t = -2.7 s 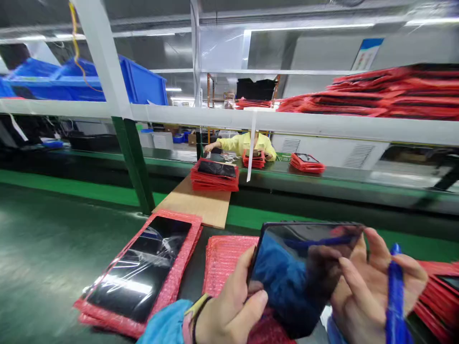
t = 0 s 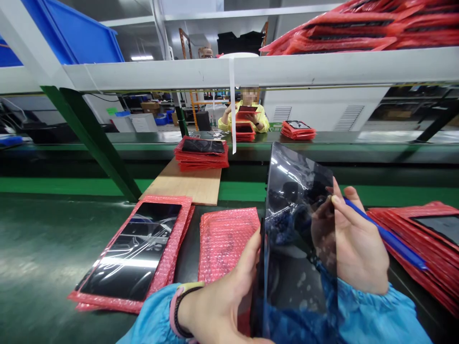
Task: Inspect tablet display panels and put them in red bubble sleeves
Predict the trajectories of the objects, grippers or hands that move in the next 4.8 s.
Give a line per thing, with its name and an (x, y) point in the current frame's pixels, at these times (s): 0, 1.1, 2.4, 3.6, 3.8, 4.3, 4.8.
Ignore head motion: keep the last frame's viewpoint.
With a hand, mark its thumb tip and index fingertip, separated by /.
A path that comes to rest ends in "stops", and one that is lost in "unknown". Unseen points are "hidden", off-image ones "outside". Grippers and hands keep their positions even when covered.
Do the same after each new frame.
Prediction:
black tablet display panel: (300, 247) (291, 243) (66, 174) (165, 188) (157, 191) (160, 194) (176, 191)
blue pen: (384, 234) (381, 235) (256, 158) (201, 264) (196, 273) (198, 276) (213, 260)
left hand: outside/(265, 219) (258, 259)/(278, 229) (73, 202)/(77, 184) (157, 240)/(143, 199) (152, 261)/(127, 202) (147, 263)/(125, 202) (172, 254)/(154, 200)
right hand: (330, 199)/(350, 189) (324, 198)/(346, 191) (242, 143)/(242, 144) (132, 236)/(152, 232) (133, 246)/(165, 251) (137, 247)/(171, 257) (166, 233)/(186, 216)

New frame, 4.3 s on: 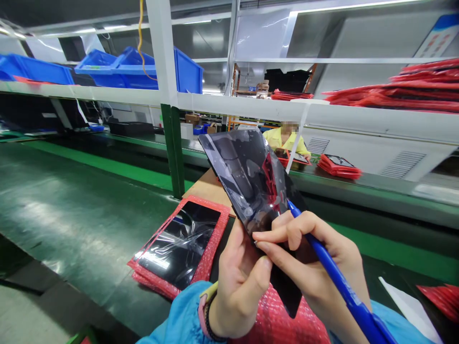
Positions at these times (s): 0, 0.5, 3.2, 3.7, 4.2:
black tablet display panel: (255, 203) (264, 203) outside outside outside
red bubble sleeve: (280, 315) (280, 315) outside outside outside
blue pen: (337, 277) (328, 271) hidden hidden (337, 318)
left hand: (270, 255)/(257, 204) (280, 255)/(271, 208) outside unknown
right hand: (259, 241)/(295, 256) (269, 237)/(295, 228) unknown

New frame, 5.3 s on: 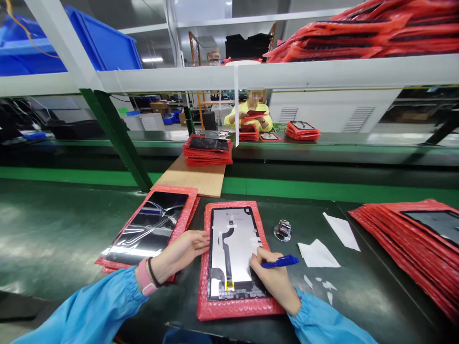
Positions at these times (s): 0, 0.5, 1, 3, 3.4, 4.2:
black tablet display panel: (235, 250) (239, 245) (244, 201) (269, 186) (238, 178) (227, 178)
blue pen: (278, 263) (287, 258) (334, 232) (321, 214) (295, 211) (283, 220)
left hand: (206, 241)/(210, 234) (233, 242)/(234, 227) (226, 189)/(224, 177) (212, 173)/(213, 179) (188, 169)/(190, 169) (171, 168)/(176, 168)
right hand: (253, 256)/(266, 270) (260, 244)/(267, 259) (298, 201)/(284, 197) (313, 200)/(273, 185) (267, 192)/(261, 175) (258, 212)/(255, 181)

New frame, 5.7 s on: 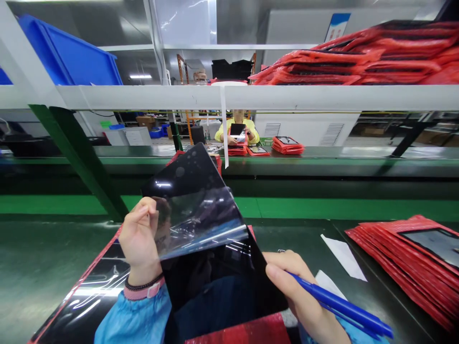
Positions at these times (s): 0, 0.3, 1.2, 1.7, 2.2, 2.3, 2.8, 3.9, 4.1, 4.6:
black tablet display panel: (204, 253) (214, 261) (217, 252) (234, 251) (257, 264) (255, 264) (252, 262) (250, 276) stops
blue pen: (339, 305) (312, 301) (283, 290) (349, 294) (333, 255) (326, 250) (322, 245) (329, 238) (325, 236) (310, 231)
left hand: (147, 208)/(147, 215) (160, 213)/(173, 218) (169, 238)/(180, 239) (191, 264)/(203, 271) (223, 282)/(173, 239) (226, 283)/(175, 239) (228, 277)/(211, 224) (197, 213)/(206, 192) (204, 211)/(205, 194) (199, 215)/(214, 196)
right hand: (271, 266)/(256, 275) (250, 268)/(244, 275) (247, 292)/(279, 246) (291, 260)/(288, 266) (293, 227)/(323, 216) (288, 224)/(316, 212) (285, 221)/(308, 207) (287, 220)/(297, 210) (284, 215)/(293, 207) (274, 218)/(288, 205)

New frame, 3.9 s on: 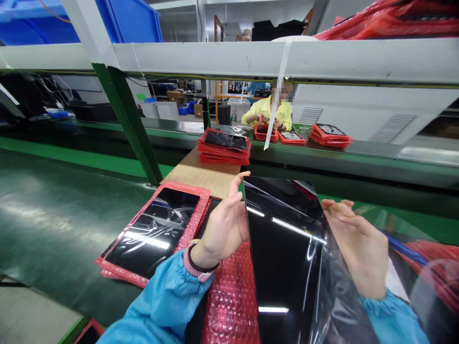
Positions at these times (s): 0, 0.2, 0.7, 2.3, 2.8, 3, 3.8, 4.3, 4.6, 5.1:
black tablet display panel: (290, 263) (292, 263) (293, 260) hidden (193, 259) (142, 236) (152, 231) stops
red bubble sleeve: (233, 291) (233, 291) (233, 291) hidden (194, 268) (155, 238) stops
blue pen: (402, 248) (396, 245) (377, 236) hidden hidden hidden (330, 287) (355, 338) (308, 314) (307, 310)
left hand: (243, 189)/(250, 170) (248, 189)/(249, 172) (245, 191)/(258, 176) unknown
right hand: (340, 217)/(354, 209) (337, 211)/(350, 204) (327, 212)/(346, 201) unknown

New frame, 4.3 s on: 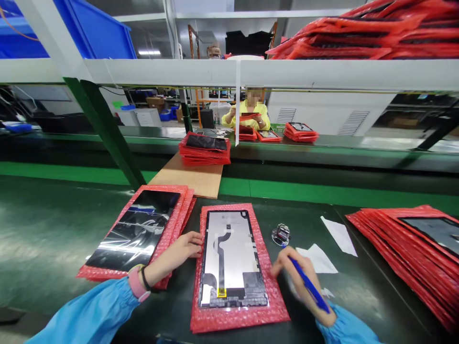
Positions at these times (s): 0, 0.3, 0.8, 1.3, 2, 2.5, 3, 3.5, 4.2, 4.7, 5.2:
black tablet display panel: (232, 256) (232, 256) (232, 256) (232, 253) (234, 218) (240, 203) (233, 191) (244, 189) (257, 209) (265, 202) (278, 198)
blue pen: (308, 284) (275, 275) (275, 273) (284, 265) (315, 240) (329, 220) (336, 224) (312, 223) (320, 211) (330, 227) (319, 228)
left hand: (204, 249)/(205, 241) (207, 243)/(209, 235) (207, 240)/(207, 232) (220, 246)/(222, 227) (216, 198)/(212, 182) (219, 186)/(217, 173) (218, 179)/(218, 173) (221, 183)/(223, 196) (241, 219)/(265, 211) (268, 255)/(273, 241) (230, 202)/(235, 204)
right hand: (279, 253)/(276, 263) (249, 256)/(252, 267) (247, 264)/(261, 275) (257, 249)/(255, 261) (267, 217)/(265, 218) (276, 206)/(275, 207) (294, 193)/(293, 179) (279, 196)/(288, 186) (303, 191)/(266, 193) (310, 213)/(271, 210) unknown

